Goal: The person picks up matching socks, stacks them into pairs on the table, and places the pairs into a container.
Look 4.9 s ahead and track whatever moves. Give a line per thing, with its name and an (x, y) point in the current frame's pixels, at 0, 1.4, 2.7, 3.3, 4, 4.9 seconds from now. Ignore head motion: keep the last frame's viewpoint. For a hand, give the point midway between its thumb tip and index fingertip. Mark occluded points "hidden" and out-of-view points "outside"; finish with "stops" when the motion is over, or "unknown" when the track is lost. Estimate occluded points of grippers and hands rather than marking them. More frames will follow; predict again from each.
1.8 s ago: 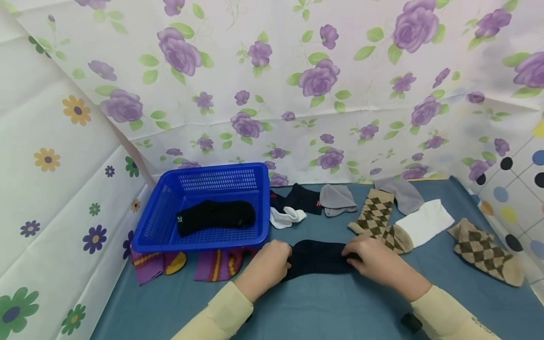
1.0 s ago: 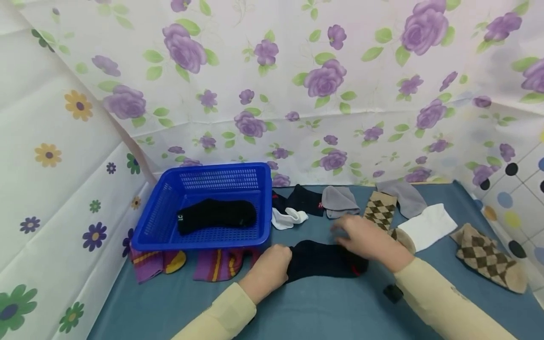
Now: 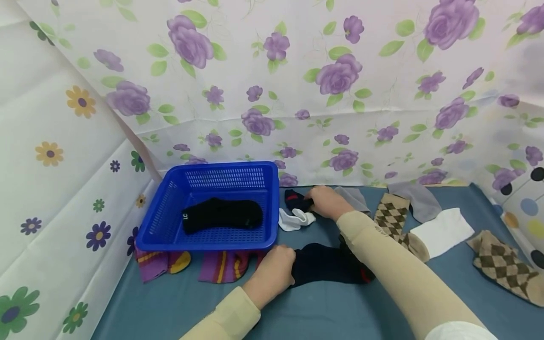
navy sock with red accents: (298, 201) (358, 249) (347, 259) (368, 261) (355, 267) (345, 275)
left hand: (289, 270) (321, 221) (294, 220) (293, 218) (301, 254) (299, 272)
right hand: (302, 204) (314, 234) (356, 215) (363, 215) (359, 243) (354, 268)

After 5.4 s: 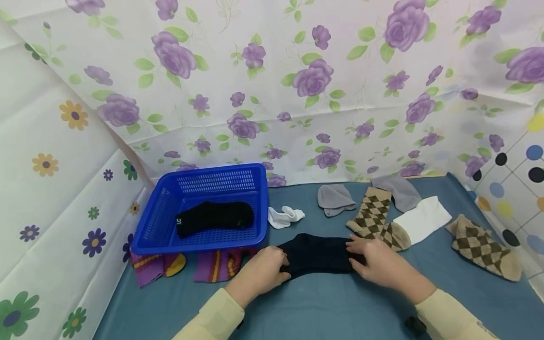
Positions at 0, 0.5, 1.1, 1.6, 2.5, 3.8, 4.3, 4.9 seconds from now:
navy sock with red accents: (318, 264) (319, 265) (318, 264) (318, 263) (320, 270) (240, 212) (210, 207) (208, 213)
navy sock with red accents: (316, 254) (317, 255) (316, 254) (316, 254) (318, 262) (241, 205) (209, 200) (205, 208)
left hand: (286, 268) (287, 271) (282, 264) (283, 260) (287, 267) (210, 209) (182, 204) (185, 211)
right hand: (341, 252) (342, 256) (343, 258) (343, 258) (346, 267) (275, 212) (241, 204) (240, 213)

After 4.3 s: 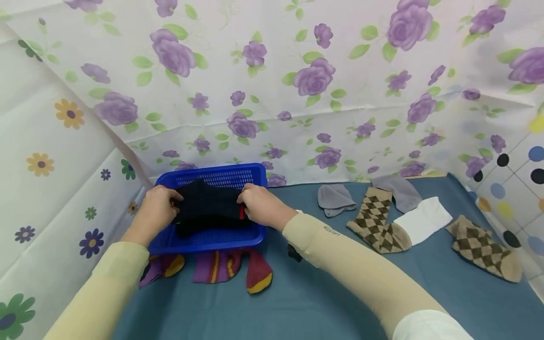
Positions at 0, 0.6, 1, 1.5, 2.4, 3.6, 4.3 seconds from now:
navy sock with red accents: (209, 201) (205, 208) (206, 209) (204, 211) (226, 218) stops
maroon, purple and yellow striped sock: (231, 263) (231, 263) (231, 263) (231, 263) (231, 263) (231, 263) (260, 267)
left hand: (181, 204) (184, 211) (184, 214) (185, 214) (227, 197) (254, 263) (251, 265)
right hand: (241, 205) (240, 213) (240, 214) (239, 215) (243, 201) (329, 258) (331, 260)

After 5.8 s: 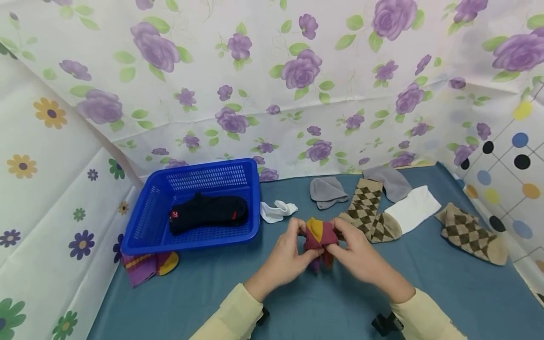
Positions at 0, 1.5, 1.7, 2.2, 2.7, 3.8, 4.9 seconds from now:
maroon, purple and yellow striped sock: (320, 238) (319, 237) (318, 248) (312, 256) (312, 256) (311, 247) (305, 251)
maroon, purple and yellow striped sock: (150, 265) (150, 265) (150, 265) (150, 265) (150, 265) (150, 265) (132, 264)
left hand: (312, 238) (281, 240) (277, 245) (271, 252) (281, 262) (277, 254) (174, 257)
right hand: (320, 235) (345, 231) (343, 238) (347, 243) (344, 257) (341, 249) (335, 238)

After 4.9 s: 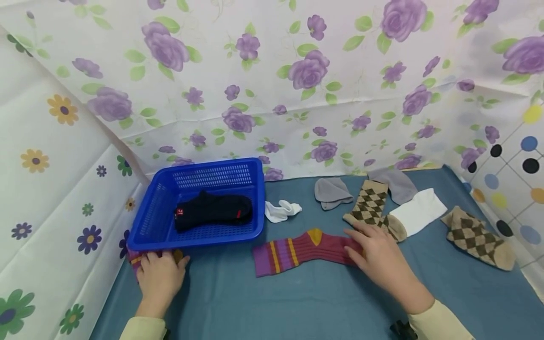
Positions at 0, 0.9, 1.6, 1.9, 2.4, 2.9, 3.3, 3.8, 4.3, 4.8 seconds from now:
maroon, purple and yellow striped sock: (139, 260) (157, 267) (239, 261) (281, 253) (313, 236) (336, 229) (328, 220) (330, 232) (311, 251) (312, 241)
left hand: (179, 254) (186, 270) (241, 259) (273, 239) (315, 224) (299, 234) (285, 234) (293, 254) (318, 243) (311, 231)
right hand: (339, 239) (339, 245) (332, 246) (316, 241) (312, 225) (351, 195) (374, 184) (341, 203) (328, 232) (313, 223)

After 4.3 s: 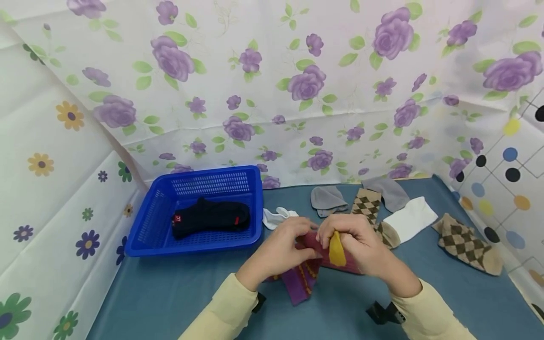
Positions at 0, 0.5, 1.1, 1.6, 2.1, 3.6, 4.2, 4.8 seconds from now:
maroon, purple and yellow striped sock: (311, 250) (310, 241) (312, 220) (315, 214) (315, 226) (314, 249) stops
left hand: (316, 246) (309, 235) (303, 234) (281, 223) (274, 230) (281, 253) (261, 251) (260, 253)
right hand: (326, 234) (312, 226) (330, 209) (345, 204) (339, 217) (330, 242) (342, 243) (349, 243)

